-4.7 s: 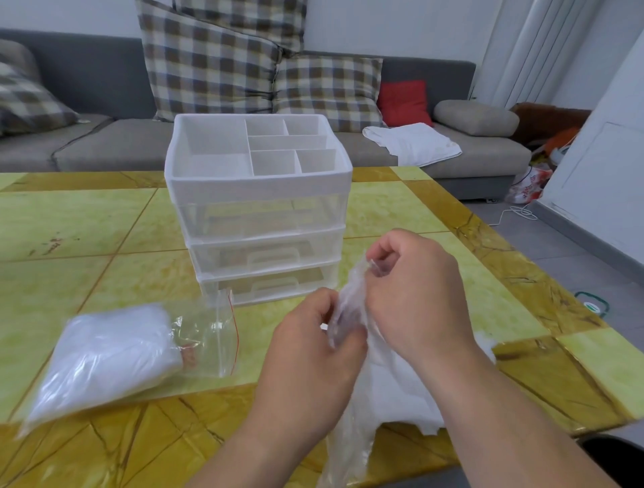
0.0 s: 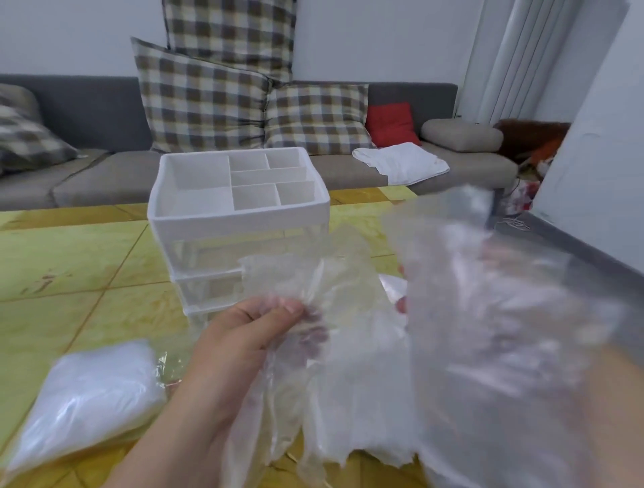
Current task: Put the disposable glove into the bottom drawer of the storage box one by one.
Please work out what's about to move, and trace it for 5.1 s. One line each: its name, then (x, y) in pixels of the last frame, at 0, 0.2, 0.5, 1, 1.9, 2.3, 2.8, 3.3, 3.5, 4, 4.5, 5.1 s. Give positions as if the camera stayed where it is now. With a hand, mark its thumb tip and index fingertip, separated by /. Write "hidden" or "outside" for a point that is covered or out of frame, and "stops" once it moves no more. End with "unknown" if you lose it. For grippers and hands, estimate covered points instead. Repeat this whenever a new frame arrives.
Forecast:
bunch of clear disposable gloves: hidden hidden (292, 362) (293, 364) (335, 372) (340, 378) (337, 375) (338, 379) (353, 384) (339, 410) (342, 399) (357, 408)
clear disposable glove: hidden hidden (397, 371) (391, 377) (383, 379) (378, 381) (372, 378) hidden hidden hidden hidden hidden

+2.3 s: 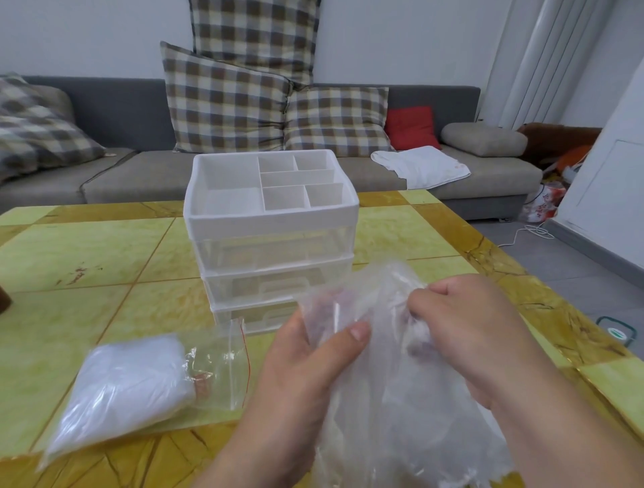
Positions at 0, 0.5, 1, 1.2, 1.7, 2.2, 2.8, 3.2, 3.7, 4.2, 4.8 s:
bunch of clear disposable gloves: (372, 382) (367, 379) (368, 383) (383, 389) (371, 414) (374, 403) (389, 413) (388, 416) (387, 429) (384, 434) (361, 389)
left hand: (366, 330)/(374, 296) (314, 304)/(327, 312) (316, 311)/(336, 326) (323, 313)/(346, 326) (330, 326)/(351, 362) (329, 318)/(356, 339) (355, 316)/(389, 344) (354, 326)/(372, 343) (355, 336)/(383, 346) (371, 313)/(411, 341) (330, 321)/(331, 316)
right hand: (412, 314)/(449, 326) (402, 292)/(409, 315) (390, 285)/(385, 291) (399, 300)/(399, 300) (392, 307)/(334, 296) (410, 318)/(395, 324) (437, 332)/(414, 319) (432, 331)/(409, 319) (392, 320)/(382, 317) (390, 322)/(378, 310) (408, 298)/(389, 259)

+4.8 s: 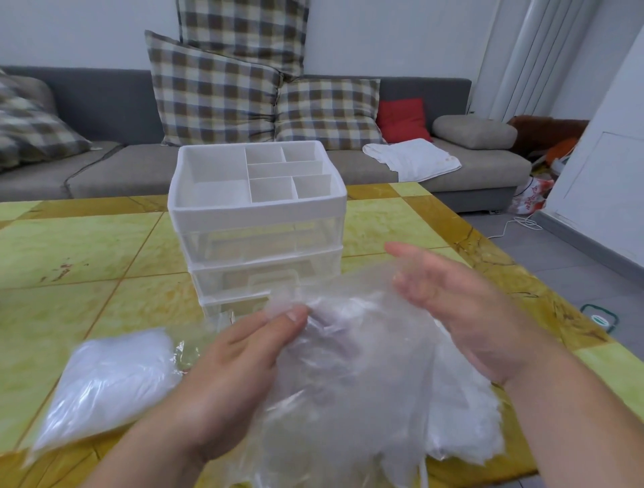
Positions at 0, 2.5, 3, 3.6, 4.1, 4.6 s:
bunch of clear disposable gloves: (347, 377) hidden hidden (316, 381) (319, 380) (301, 370)
clear disposable glove: hidden (363, 357) (422, 279) (357, 303) (354, 317) hidden
right hand: (393, 286)/(376, 249) (420, 422)/(363, 386) (440, 278)/(426, 275) (357, 304)/(361, 282) (369, 310)/(379, 313) (369, 289)/(351, 270)

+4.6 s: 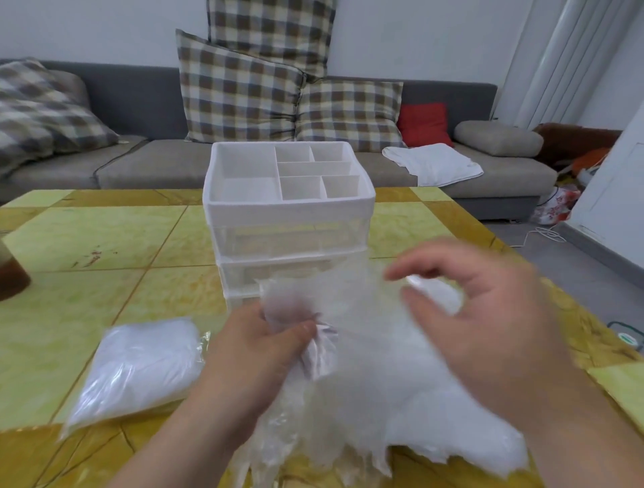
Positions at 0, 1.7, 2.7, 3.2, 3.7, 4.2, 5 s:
bunch of clear disposable gloves: (327, 367) (335, 380) (337, 400) (274, 378) (232, 363) (253, 363) (327, 412)
left hand: (320, 325)/(330, 309) (317, 320)/(324, 346) (346, 329)/(364, 360) unknown
right hand: (402, 290)/(385, 271) (390, 323)/(393, 324) (345, 322)/(364, 297) (408, 324)/(400, 323) (366, 348)/(307, 308) (361, 293)/(358, 307) (328, 314)/(313, 284)

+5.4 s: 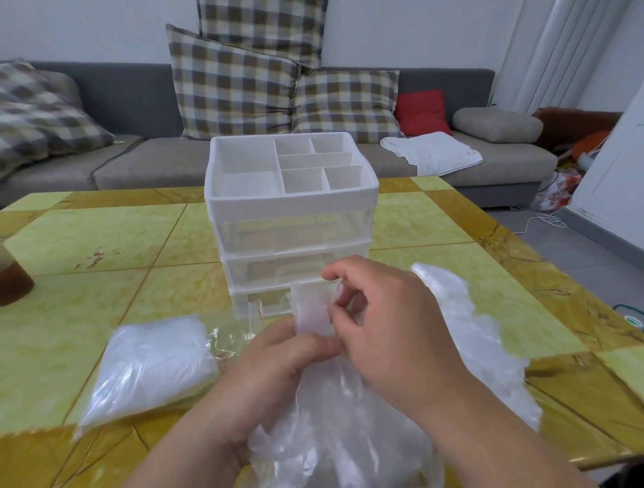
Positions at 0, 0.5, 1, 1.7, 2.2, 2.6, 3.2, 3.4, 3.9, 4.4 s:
bunch of clear disposable gloves: (337, 408) (326, 366) (311, 366) (350, 383) (385, 383) (391, 390) (400, 392) (401, 396) (417, 393) (451, 354)
zip bag of gloves: (163, 364) (163, 364) (163, 364) (163, 364) (163, 364) (124, 361) stops
clear bottom drawer: (269, 303) (269, 303) (269, 303) (269, 303) (269, 303) (269, 303) (269, 303) (308, 301) (296, 329) (289, 359)
left hand: (352, 352)/(369, 342) (285, 322)/(286, 330) (274, 333)/(271, 333) (314, 321)/(316, 323) (259, 376)/(267, 351) (225, 358)/(221, 353) (299, 291)/(308, 296) (284, 283)/(296, 304) (291, 321)/(302, 338) (282, 362)/(303, 388)
right hand: (339, 307)/(320, 279) (366, 290)/(376, 252) (417, 301)/(376, 255) (376, 336)/(365, 333) (413, 341)/(411, 341) (414, 350)/(418, 357) (423, 347)/(427, 356) (424, 346)/(424, 352) (432, 340)/(432, 345) (465, 306)/(462, 304)

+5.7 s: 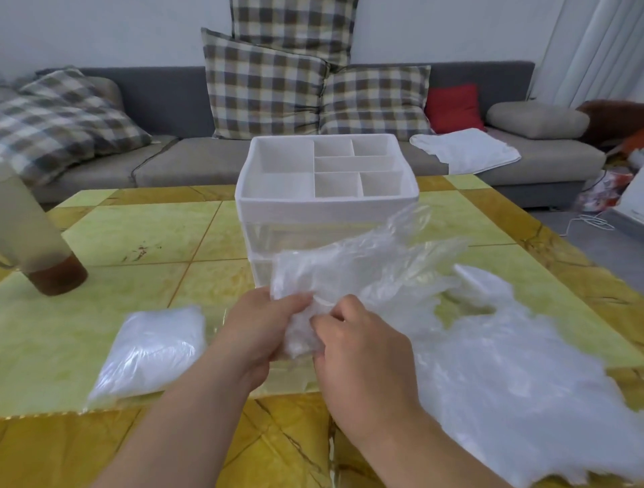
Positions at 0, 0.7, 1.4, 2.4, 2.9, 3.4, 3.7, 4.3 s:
bunch of clear disposable gloves: (347, 277) (324, 321) (329, 333) (332, 330) (329, 331) (341, 327) (338, 331) (329, 332)
left hand: (313, 300)/(314, 301) (289, 301)/(288, 318) (314, 316)/(314, 325) (351, 353)/(327, 306) (345, 355)/(324, 308) (334, 335)/(314, 306) (315, 333)/(312, 302) (282, 320)/(304, 304)
right hand: (327, 362)/(317, 350) (341, 330)/(326, 303) (352, 343)/(320, 337) (363, 339)/(339, 337) (341, 335)/(329, 303) (381, 370)/(372, 382) (382, 341)/(362, 346) (367, 320)/(345, 317)

